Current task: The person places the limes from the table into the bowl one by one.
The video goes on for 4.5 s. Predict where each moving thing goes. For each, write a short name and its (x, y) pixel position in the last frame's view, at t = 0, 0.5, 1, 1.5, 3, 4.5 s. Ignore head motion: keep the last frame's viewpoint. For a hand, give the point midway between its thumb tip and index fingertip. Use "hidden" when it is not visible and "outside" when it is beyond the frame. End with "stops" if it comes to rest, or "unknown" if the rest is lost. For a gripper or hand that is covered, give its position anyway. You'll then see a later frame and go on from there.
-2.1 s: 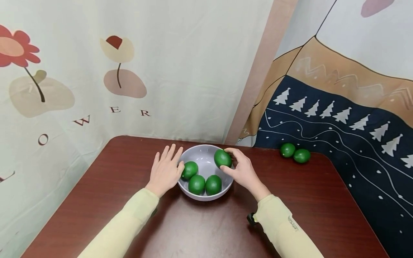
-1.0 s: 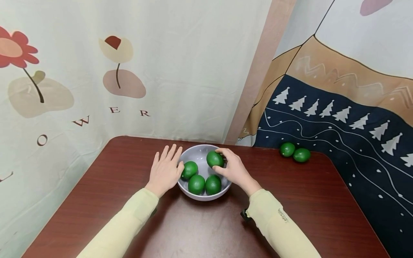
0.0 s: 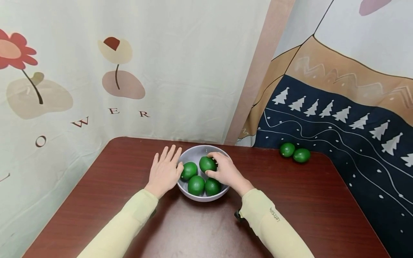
right hand: (201, 164) (198, 166) (197, 166) (197, 167) (209, 159) (245, 154)

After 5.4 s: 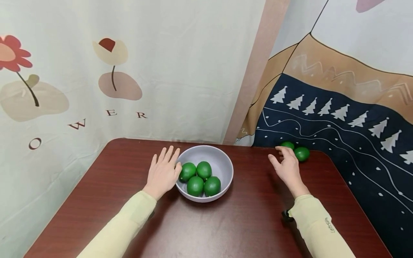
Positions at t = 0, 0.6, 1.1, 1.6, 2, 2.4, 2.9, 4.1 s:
green lime: (301, 154) (301, 154) (301, 154) (301, 154) (301, 153) (301, 153) (300, 154) (296, 163)
right hand: (268, 152) (286, 150) (298, 151) (301, 151) (301, 150) (299, 150) (296, 152) (290, 161)

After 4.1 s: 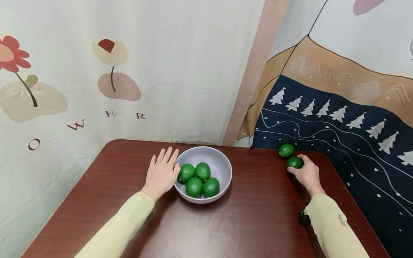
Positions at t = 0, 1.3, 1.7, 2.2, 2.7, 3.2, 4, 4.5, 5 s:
green lime: (295, 164) (291, 168) (290, 168) (286, 165) (281, 162) (276, 159) (267, 158) (259, 158) (251, 159)
right hand: (289, 162) (284, 166) (283, 166) (280, 163) (275, 160) (269, 158) (260, 158) (252, 158) (244, 159)

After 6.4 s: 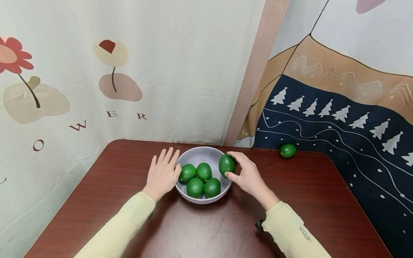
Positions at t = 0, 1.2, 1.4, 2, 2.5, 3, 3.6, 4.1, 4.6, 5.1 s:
green lime: (227, 165) (218, 167) (218, 167) (217, 169) stops
right hand: (220, 164) (209, 168) (209, 167) (209, 169) (210, 170) (210, 169) (214, 166) (219, 164) (228, 162) (242, 158)

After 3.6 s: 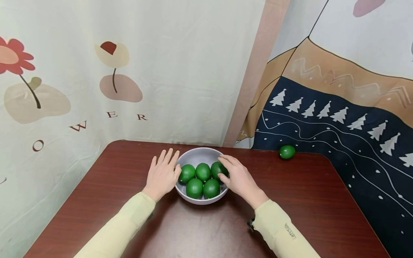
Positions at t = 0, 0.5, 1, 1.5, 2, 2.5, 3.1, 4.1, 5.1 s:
right hand: (213, 167) (219, 165) (228, 162) (241, 158) (255, 155) (263, 155) (270, 152) (282, 152) (285, 150)

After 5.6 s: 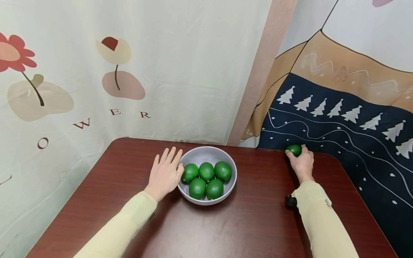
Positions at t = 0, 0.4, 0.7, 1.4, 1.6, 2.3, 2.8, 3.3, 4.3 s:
green lime: (294, 150) (293, 151) (291, 152) (290, 154) (290, 155) (288, 154) (283, 154) (276, 153) (262, 151)
right hand: (291, 149) (288, 148) (286, 150) (285, 152) (285, 152) (283, 152) (278, 152) (271, 152) (256, 150)

